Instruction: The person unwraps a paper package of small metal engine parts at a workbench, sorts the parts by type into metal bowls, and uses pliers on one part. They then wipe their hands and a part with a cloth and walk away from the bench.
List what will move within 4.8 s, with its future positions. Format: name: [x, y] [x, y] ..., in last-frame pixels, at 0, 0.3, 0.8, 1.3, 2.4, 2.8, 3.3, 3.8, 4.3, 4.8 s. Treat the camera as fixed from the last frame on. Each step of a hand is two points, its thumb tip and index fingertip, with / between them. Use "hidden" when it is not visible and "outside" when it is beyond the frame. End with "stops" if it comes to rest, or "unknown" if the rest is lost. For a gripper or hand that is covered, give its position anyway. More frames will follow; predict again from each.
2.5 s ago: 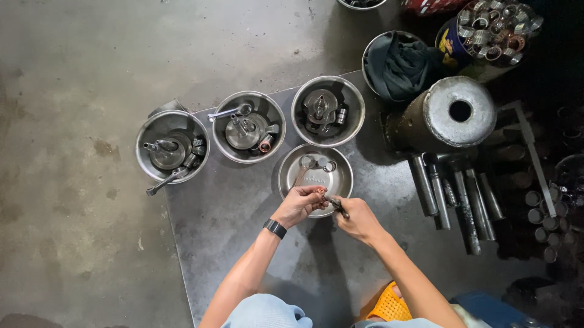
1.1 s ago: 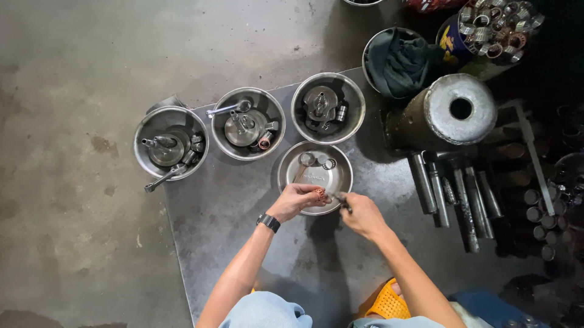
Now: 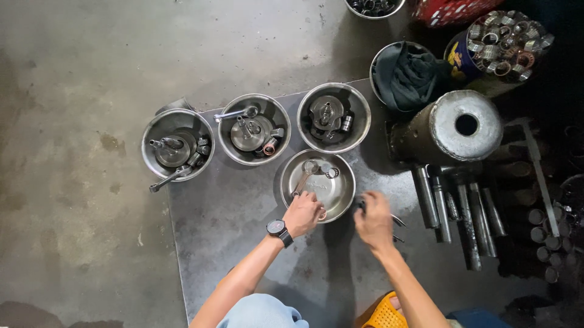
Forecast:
small slotted bearing cage: [320, 212] [322, 210] hidden hidden hidden hidden [299, 187] [302, 188] [306, 187] [308, 188]
left hand: [321, 213]/[319, 215] [322, 207]/[325, 205] [307, 199]/[305, 195] [295, 189]/[296, 180] [298, 191]/[299, 186] [311, 181]/[318, 183] [300, 188]/[299, 189] [295, 187]/[302, 186] [300, 189]/[307, 185] [302, 193]/[309, 187]
right hand: [360, 209]/[365, 194] [326, 210]/[327, 203] [336, 197]/[331, 188] [325, 194]/[323, 184] [333, 179]/[338, 171] [324, 189]/[325, 175] [333, 176]/[348, 155] [328, 201]/[327, 198] [329, 200]/[332, 194] [325, 188]/[326, 184]

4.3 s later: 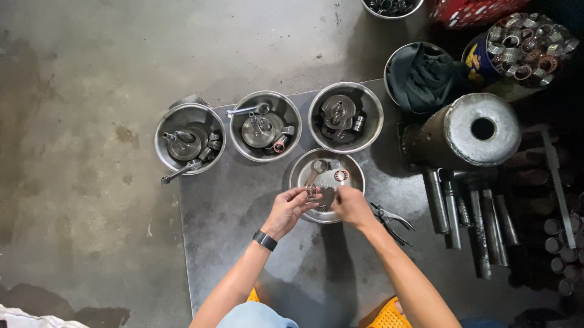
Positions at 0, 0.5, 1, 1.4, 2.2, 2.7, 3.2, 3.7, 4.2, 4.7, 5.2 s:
left hand: [305, 192]/[312, 189] [307, 196]/[314, 191] [314, 201]/[320, 197] [309, 197]/[313, 194] [316, 205]/[318, 200] [313, 198]/[318, 197] [310, 195]/[314, 193] [316, 201]/[318, 195] [318, 203]/[321, 196] [312, 195]/[316, 190] [312, 194]/[316, 188]
right hand: [334, 204]/[337, 198] [330, 193]/[331, 188] [322, 199]/[325, 194] [338, 210]/[337, 206] [324, 200]/[326, 196] [325, 199]/[328, 194] [333, 212]/[335, 205] [324, 195]/[323, 192] [324, 196]/[325, 193] stops

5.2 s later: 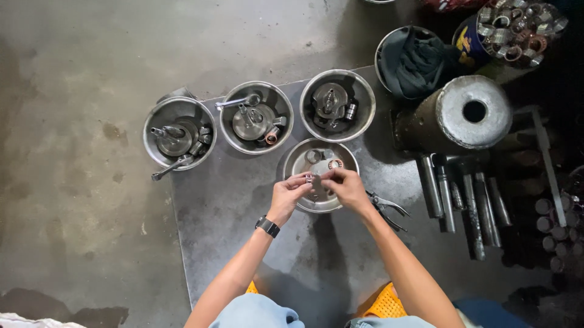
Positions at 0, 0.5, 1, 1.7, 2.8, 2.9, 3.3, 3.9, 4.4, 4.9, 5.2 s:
metal pliers: [383, 208] [383, 208] [388, 216] [338, 188] [338, 188] [337, 189] [344, 189] [392, 195] stops
left hand: [309, 185]/[312, 178] [315, 191]/[319, 184] [312, 184]/[317, 181] [313, 180]/[318, 179] [315, 176]/[314, 178] [315, 177]/[315, 178] [313, 174]/[316, 176] [299, 174]/[304, 173] [306, 184]/[311, 177] [311, 189]/[315, 182] [312, 188]/[316, 182]
right hand: [323, 183]/[325, 181] [319, 183]/[321, 181] [386, 215]/[385, 214] [340, 196]/[344, 182] [336, 192]/[346, 191] [338, 193]/[348, 194] [345, 191]/[346, 180] [322, 202]/[324, 198] [322, 182]/[320, 179] [317, 185]/[319, 183] [317, 186]/[320, 186]

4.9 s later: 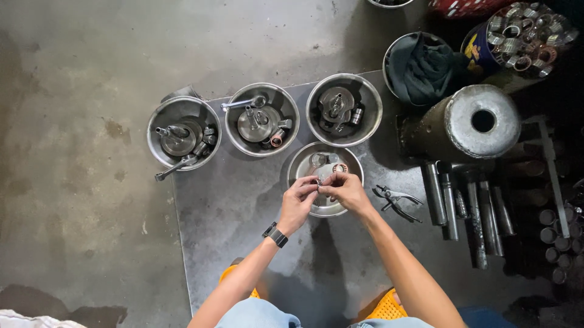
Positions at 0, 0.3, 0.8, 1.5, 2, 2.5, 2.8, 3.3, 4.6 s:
small slotted bearing cage: [318, 183] [317, 182] [304, 181] [315, 187] [310, 185] [310, 185] [314, 187] [310, 184] [316, 185]
left hand: [316, 192]/[320, 186] [317, 191]/[320, 186] [303, 184]/[306, 180] [312, 193]/[317, 188] [308, 190]/[312, 184] [309, 191]/[313, 186] [313, 195]/[316, 190] [310, 192]/[312, 187] [315, 191]/[319, 186]
right hand: [321, 188]/[323, 186] [321, 189]/[324, 189] [324, 206]/[328, 196] [320, 190]/[320, 187] [323, 206]/[328, 200] [329, 188]/[332, 182] [319, 189]/[318, 187] [321, 194]/[326, 192] [395, 219]/[406, 203]

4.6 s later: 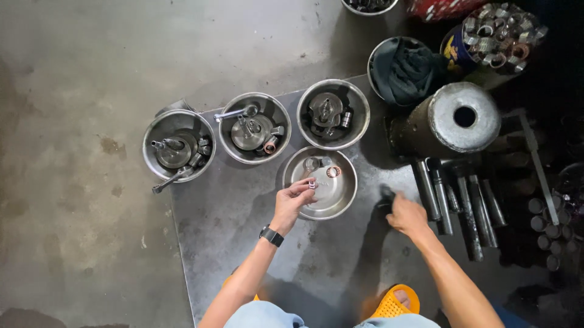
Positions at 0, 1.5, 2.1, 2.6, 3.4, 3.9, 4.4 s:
metal pliers: [391, 202] [329, 193] [330, 194] [389, 189] [390, 195] stops
small slotted bearing cage: [312, 184] [309, 180] [308, 179] [295, 189] [296, 177] [304, 183] [306, 182]
left hand: [311, 190]/[315, 185] [308, 181]/[309, 183] [308, 178]/[309, 183] [293, 174]/[296, 173] [293, 182]/[296, 175] [301, 190]/[307, 185] [304, 193]/[309, 189]
right hand: [391, 215]/[401, 198] [328, 197]/[336, 196] [328, 196]/[337, 196] [390, 197]/[401, 187] [314, 198]/[319, 194] [312, 186]/[310, 184] [312, 186]/[313, 184]

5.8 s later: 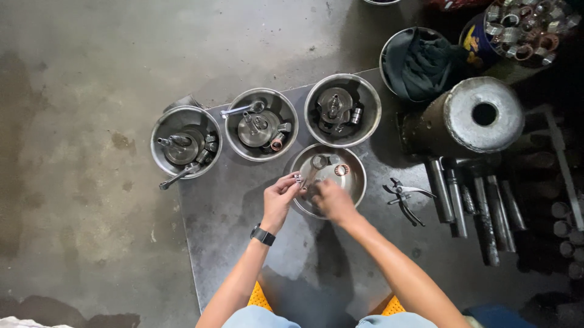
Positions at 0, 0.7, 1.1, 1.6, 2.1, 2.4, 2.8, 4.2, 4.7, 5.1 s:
metal pliers: [405, 198] [405, 198] [405, 198] [405, 198] [405, 198] [405, 198] [399, 199] [337, 193] [331, 194] [330, 196]
small slotted bearing cage: [298, 179] [307, 184] [313, 185] [307, 183] [314, 186] [319, 185] [318, 183] [314, 182] [309, 179] [307, 181]
left hand: [297, 184]/[301, 179] [307, 191]/[310, 185] [314, 197]/[317, 190] [306, 189]/[309, 184] [314, 196]/[316, 188] [319, 195]/[321, 188] [317, 188]/[320, 187] [313, 184]/[316, 184] [308, 182]/[308, 187] [308, 181]/[309, 184]
right hand: [314, 199]/[316, 188] [321, 186]/[319, 185] [315, 189]/[317, 187] [328, 202]/[332, 195] [320, 190]/[321, 186] [339, 178]/[341, 173] [392, 215]/[407, 197] [334, 200]/[340, 189] [331, 199]/[341, 198] [330, 198]/[339, 196]

